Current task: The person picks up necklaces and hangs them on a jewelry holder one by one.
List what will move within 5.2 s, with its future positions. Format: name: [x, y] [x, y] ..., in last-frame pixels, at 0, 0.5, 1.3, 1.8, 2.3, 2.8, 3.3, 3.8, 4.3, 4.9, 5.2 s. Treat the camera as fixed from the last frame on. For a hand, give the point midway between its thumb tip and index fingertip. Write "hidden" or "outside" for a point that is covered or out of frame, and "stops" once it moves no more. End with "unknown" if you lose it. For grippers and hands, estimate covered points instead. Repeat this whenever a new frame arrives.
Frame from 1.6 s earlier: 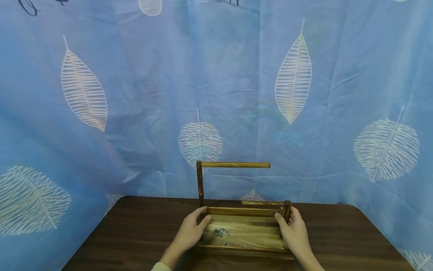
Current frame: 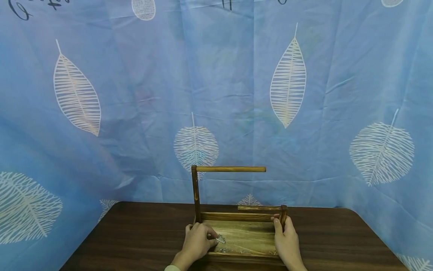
silver chain necklace: [220, 239] [220, 239] [218, 239] [215, 232] [218, 223] [218, 207] [224, 199] [226, 201] [235, 195] [243, 191] [250, 191]
left hand: [224, 242] [222, 242] [223, 232] [223, 215] [225, 198] [227, 181] [229, 173] [233, 169] [244, 164] [254, 160] [262, 161]

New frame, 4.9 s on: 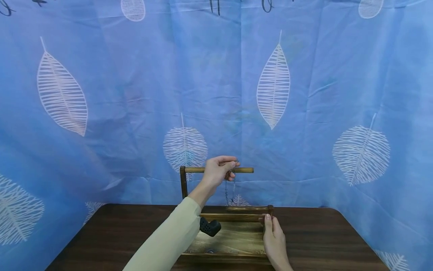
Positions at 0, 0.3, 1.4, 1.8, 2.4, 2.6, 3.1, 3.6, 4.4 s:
silver chain necklace: [231, 191] [237, 191] [254, 188] [249, 187] [241, 187] [240, 187] [233, 188] [225, 188] [207, 191]
left hand: [242, 161] [249, 161] [265, 159] [259, 159] [251, 159] [248, 159] [241, 159] [232, 160] [215, 161]

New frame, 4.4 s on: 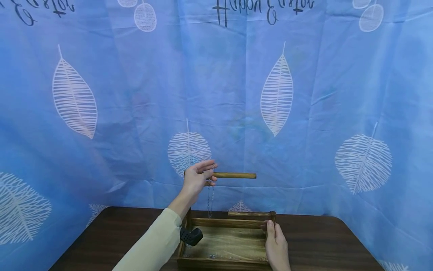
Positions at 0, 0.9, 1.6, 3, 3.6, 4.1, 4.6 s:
silver chain necklace: [210, 194] [200, 195] [195, 196] stops
left hand: [219, 165] [206, 170] [199, 171] [199, 188] [196, 191] [196, 206] [197, 227]

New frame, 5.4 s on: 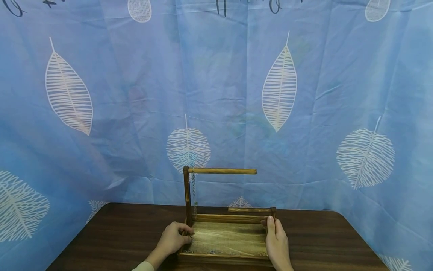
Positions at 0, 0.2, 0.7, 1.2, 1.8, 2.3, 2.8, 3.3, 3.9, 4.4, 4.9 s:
thin pendant necklace: [189, 240] [189, 240] [190, 240] [191, 239] [191, 240] [190, 240] [190, 240] [187, 236] [188, 231] [190, 227] [192, 221]
left hand: [198, 236] [198, 237] [197, 238] [197, 240] [197, 241] [197, 240] [197, 236] [193, 222] [195, 215] [199, 205] [201, 198]

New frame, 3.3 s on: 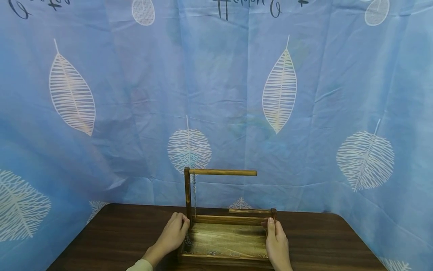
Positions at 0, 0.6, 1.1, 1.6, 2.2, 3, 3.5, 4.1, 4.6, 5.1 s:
thin pendant necklace: [187, 237] [188, 232] [190, 227] [192, 221] [197, 215] [204, 206] [206, 204] [207, 202] [215, 200] [222, 200]
left hand: [194, 223] [195, 216] [199, 206] [202, 199] [204, 186] [210, 175] [215, 171] [218, 171] [225, 171] [232, 171]

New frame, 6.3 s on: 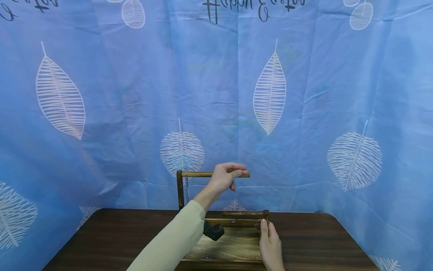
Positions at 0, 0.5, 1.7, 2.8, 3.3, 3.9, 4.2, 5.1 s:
thin pendant necklace: [235, 198] [244, 196] [236, 193] [216, 193] [203, 195] [198, 197] [194, 197] [193, 203]
left hand: [250, 169] [261, 168] [249, 166] [225, 166] [212, 167] [205, 170] [202, 170] [202, 176]

